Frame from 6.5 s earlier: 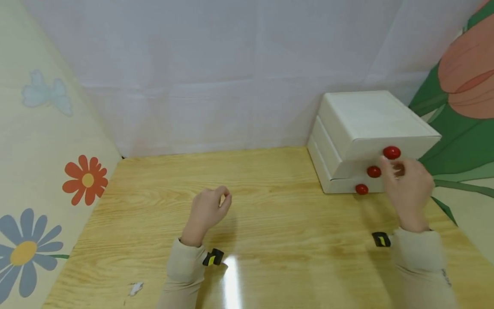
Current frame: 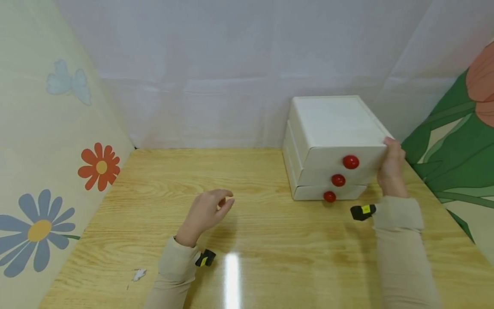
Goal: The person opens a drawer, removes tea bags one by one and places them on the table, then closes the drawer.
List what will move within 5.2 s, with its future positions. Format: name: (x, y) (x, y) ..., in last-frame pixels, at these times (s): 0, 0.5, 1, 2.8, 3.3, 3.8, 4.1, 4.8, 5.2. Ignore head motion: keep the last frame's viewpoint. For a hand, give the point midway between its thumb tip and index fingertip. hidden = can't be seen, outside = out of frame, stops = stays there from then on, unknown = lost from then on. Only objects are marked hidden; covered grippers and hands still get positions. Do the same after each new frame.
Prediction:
white three-drawer cabinet: (333, 146) (334, 146) (330, 146) (312, 147) (312, 147) (313, 147) (315, 146) (311, 148) (304, 147)
white drawer with red knob: (348, 157) (348, 157) (342, 158) (321, 158) (321, 159) (320, 159) (321, 159) (316, 160) (309, 159)
left hand: (244, 199) (249, 199) (250, 200) (253, 201) (259, 202) (266, 181) (266, 171) (264, 165) (264, 167)
right hand: (391, 137) (391, 137) (385, 136) (365, 136) (363, 135) (362, 136) (361, 137) (353, 139) (345, 139)

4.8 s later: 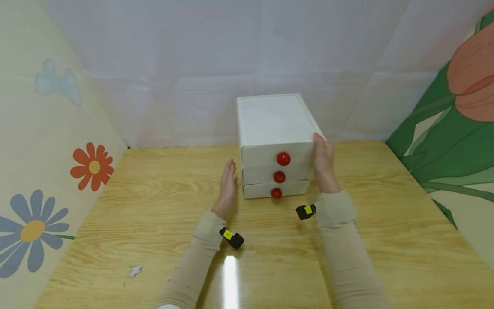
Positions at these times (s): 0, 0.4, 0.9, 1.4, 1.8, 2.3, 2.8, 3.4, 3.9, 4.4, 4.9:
white three-drawer cabinet: (277, 144) (271, 144) (264, 143) stops
white drawer with red knob: (282, 155) (276, 155) (268, 155) stops
right hand: (322, 135) (315, 135) (309, 134) (313, 133) (292, 149) (274, 158) stops

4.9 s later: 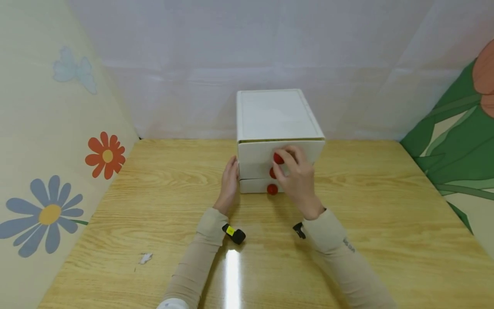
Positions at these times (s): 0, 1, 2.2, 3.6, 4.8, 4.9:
white drawer with red knob: (279, 153) (280, 159) (282, 169) (284, 177) (288, 185) (288, 186)
right hand: (286, 156) (287, 163) (289, 175) (295, 190) (300, 211) (301, 214)

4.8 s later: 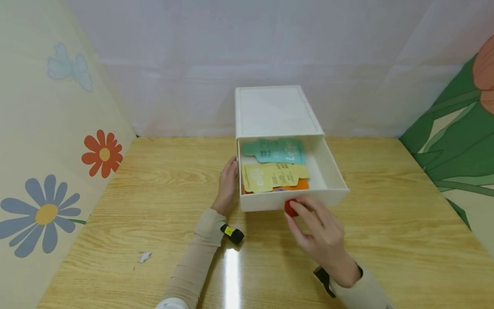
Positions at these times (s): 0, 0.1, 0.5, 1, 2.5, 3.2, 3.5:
right hand: (300, 210) (301, 212) (301, 218) (304, 217) (306, 163) (298, 163) unknown

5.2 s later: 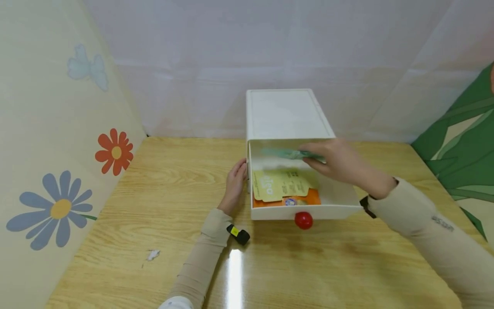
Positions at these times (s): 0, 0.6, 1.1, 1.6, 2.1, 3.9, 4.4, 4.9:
teal tea bag packets: (294, 154) (304, 149) (324, 143) (351, 144) (367, 149) (353, 177) hidden hidden
right hand: (311, 158) (322, 153) (343, 148) (370, 148) (385, 157) (362, 187) unknown

